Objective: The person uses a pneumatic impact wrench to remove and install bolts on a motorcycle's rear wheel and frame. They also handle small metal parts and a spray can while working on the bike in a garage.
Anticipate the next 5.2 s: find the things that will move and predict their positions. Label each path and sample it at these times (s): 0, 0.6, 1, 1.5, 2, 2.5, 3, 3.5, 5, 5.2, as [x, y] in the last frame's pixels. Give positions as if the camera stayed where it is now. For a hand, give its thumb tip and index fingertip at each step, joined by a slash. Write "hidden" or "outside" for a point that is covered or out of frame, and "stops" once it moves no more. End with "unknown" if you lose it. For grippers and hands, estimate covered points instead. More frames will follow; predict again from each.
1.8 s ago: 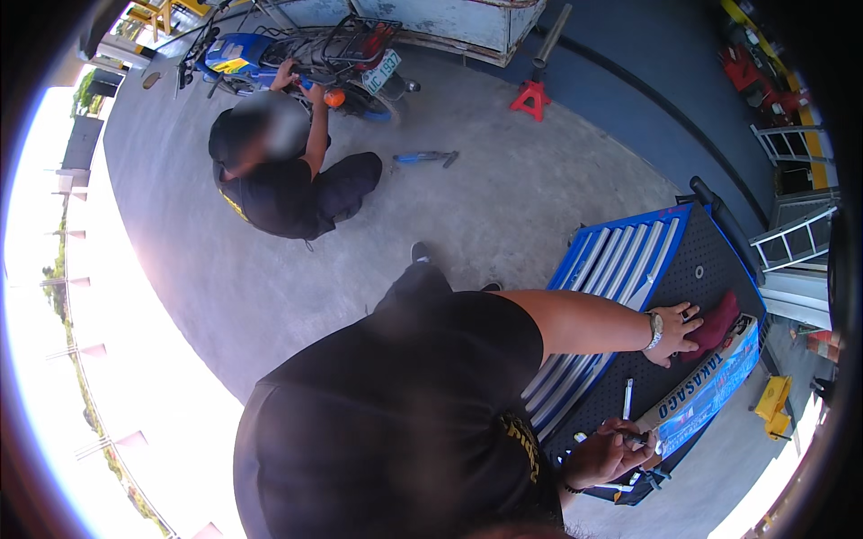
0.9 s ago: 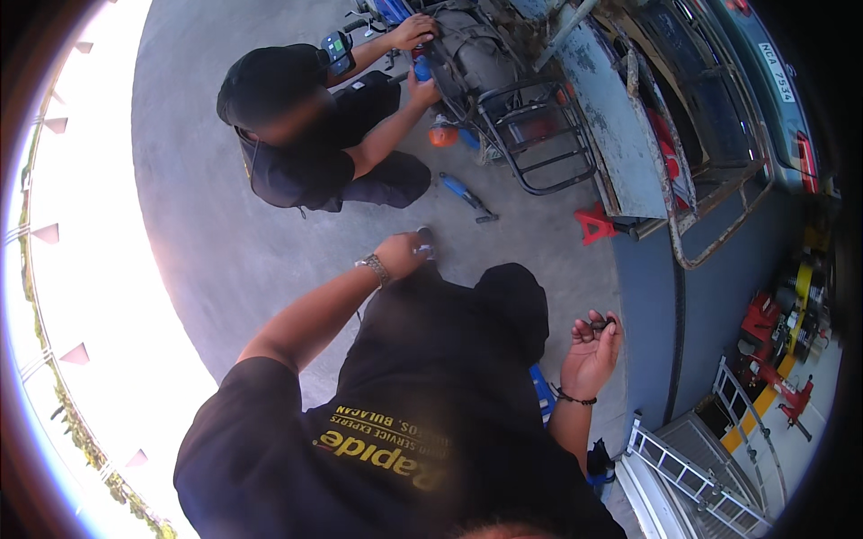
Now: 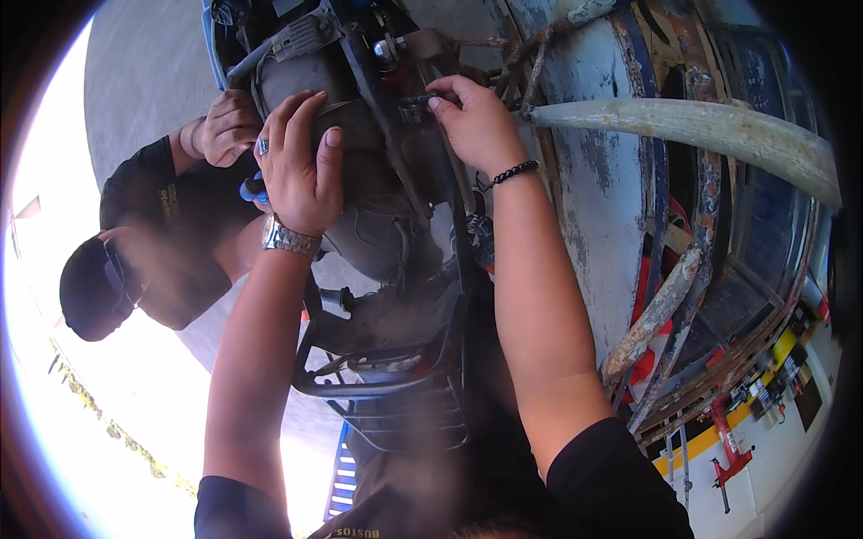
blue shock absorber: [254, 190] [254, 190] [254, 190] [254, 190] [254, 190] [254, 190] [254, 190] [254, 190] [271, 175] [257, 173]
left hand: [334, 132]/[319, 97] [314, 161]/[305, 112] [317, 163]/[307, 116] [315, 161]/[307, 117] [317, 164]/[305, 118] [322, 160]/[308, 116] [267, 279]/[301, 220] [369, 339]/[369, 340] [299, 164]/[286, 140] [288, 155]/[277, 141]
right hand: [434, 102]/[431, 93] [410, 99]/[411, 89] [409, 94]/[416, 101] [410, 66]/[412, 101] [405, 84]/[404, 100] [408, 85]/[423, 106] [455, 63]/[445, 62] [469, 54]/[464, 58] stops

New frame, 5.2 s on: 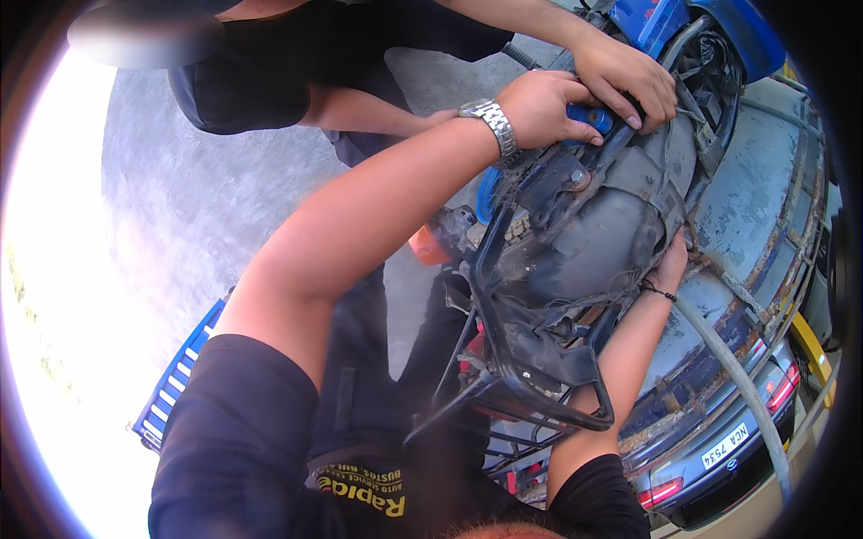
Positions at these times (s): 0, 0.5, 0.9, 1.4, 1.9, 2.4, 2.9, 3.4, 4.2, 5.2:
dark metal bolt: hidden [682, 244] [734, 235] [725, 176] [693, 155] [598, 91] [581, 98] [587, 106] [576, 118] hidden
blue shock absorber: [583, 119] [582, 125] [578, 113] [571, 104] [582, 117] [577, 120] [566, 131] [566, 131] [566, 131] [566, 114]
left hand: [600, 143]/[585, 109] [601, 154]/[598, 116] [598, 140]/[592, 104] [593, 119]/[580, 98] [589, 138]/[592, 120] [583, 139]/[579, 106] [584, 109]/[590, 79] [590, 119]/[596, 106] [571, 133]/[581, 114] [552, 148]/[584, 98]
right hand: [680, 221]/[664, 208] [701, 238]/[694, 234] [743, 248]/[748, 236] [744, 188]/[740, 150] [717, 160]/[712, 130] [615, 87]/[608, 69] [599, 101]/[574, 96] [697, 114]/[690, 95] [717, 169]/[712, 157] [719, 178]/[712, 164]

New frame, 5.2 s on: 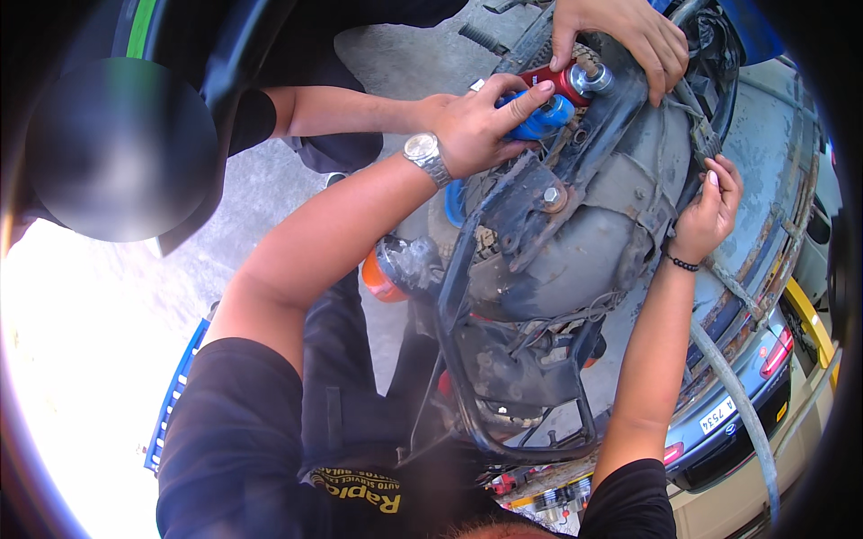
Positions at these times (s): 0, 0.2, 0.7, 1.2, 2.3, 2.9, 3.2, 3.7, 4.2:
blue shock absorber: [535, 117] [542, 124] [556, 132] [569, 133] [571, 132] [572, 134] [574, 133] [568, 133] [567, 133]
left hand: [521, 145]/[557, 91] [516, 145]/[563, 101] [519, 140]/[571, 109] [539, 126]/[550, 106] [537, 135]/[538, 117] [525, 132]/[538, 119] [531, 130]/[537, 119] [525, 130]/[538, 114] [528, 133]/[534, 122]

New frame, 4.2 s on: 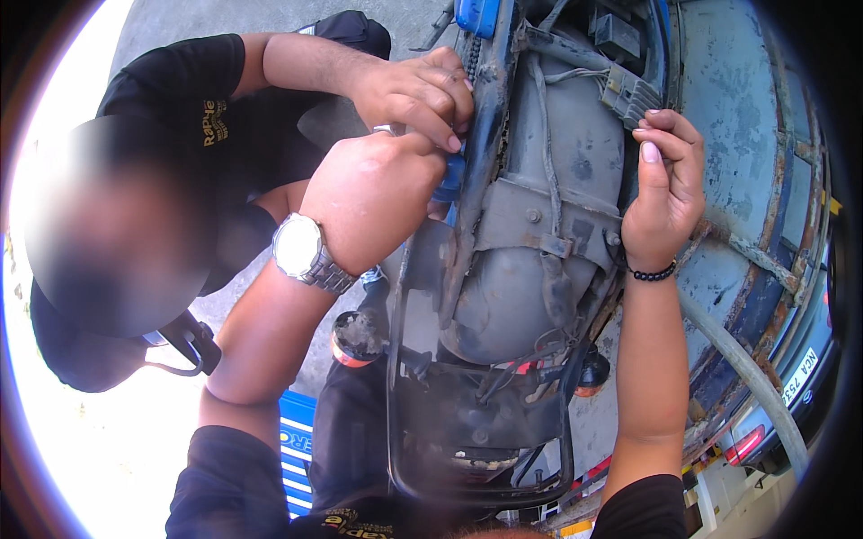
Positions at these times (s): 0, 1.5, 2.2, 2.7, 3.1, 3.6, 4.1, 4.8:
left hand: [421, 192]/[421, 179] [440, 160]/[435, 165] [435, 177]/[441, 150] [422, 172]/[436, 148] [424, 175]/[426, 156] [421, 171]/[427, 152] [410, 187]/[417, 163] [415, 191]/[425, 169]
right hand: [649, 144]/[640, 133] [654, 142]/[641, 130] [651, 141]/[639, 130] [647, 136]/[640, 129] [646, 134]/[641, 128] [642, 134]/[639, 128] [643, 134]/[639, 127] [632, 137]/[634, 134]

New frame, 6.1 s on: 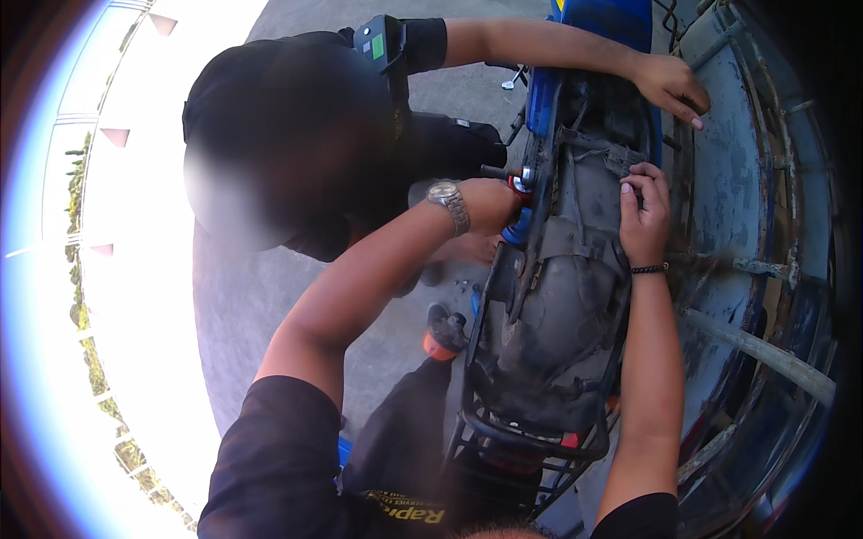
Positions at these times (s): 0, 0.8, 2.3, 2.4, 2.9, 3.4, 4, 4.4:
dark metal bolt: hidden hidden [488, 215] [475, 225] hidden hidden [458, 350] [461, 365]
left hand: [507, 221]/[507, 215] [497, 231]/[501, 217] [494, 223]/[497, 197] [470, 245]/[468, 219] [435, 329]/[432, 333] [479, 329]/[475, 323] [454, 353]/[448, 347] [464, 370]/[461, 365]
right hand: [628, 184]/[628, 181] [618, 184]/[622, 182] [640, 184]/[635, 184] [644, 185]/[637, 184] [666, 178]/[662, 175] [649, 172]/[646, 149] [619, 188]/[617, 166] [620, 190]/[617, 169]

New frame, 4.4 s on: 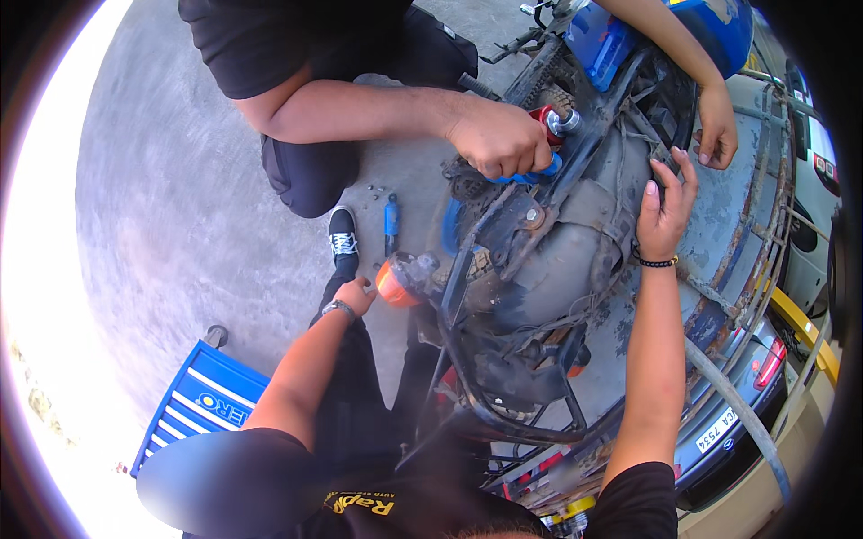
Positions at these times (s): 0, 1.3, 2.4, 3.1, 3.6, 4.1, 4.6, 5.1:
left hand: [375, 290]/[369, 282] [361, 285]/[355, 277] [368, 277]/[361, 269] [355, 272]/[347, 260] [364, 278]/[353, 277] [340, 267]/[345, 248] [529, 160]/[530, 130] [522, 162]/[526, 142]
right hand: [652, 181]/[657, 160] [653, 177]/[656, 155] [654, 174]/[666, 146] [654, 175]/[667, 147] [665, 175]/[681, 155] [563, 394]/[559, 356] [683, 170]/[686, 157] [681, 162]/[686, 150]

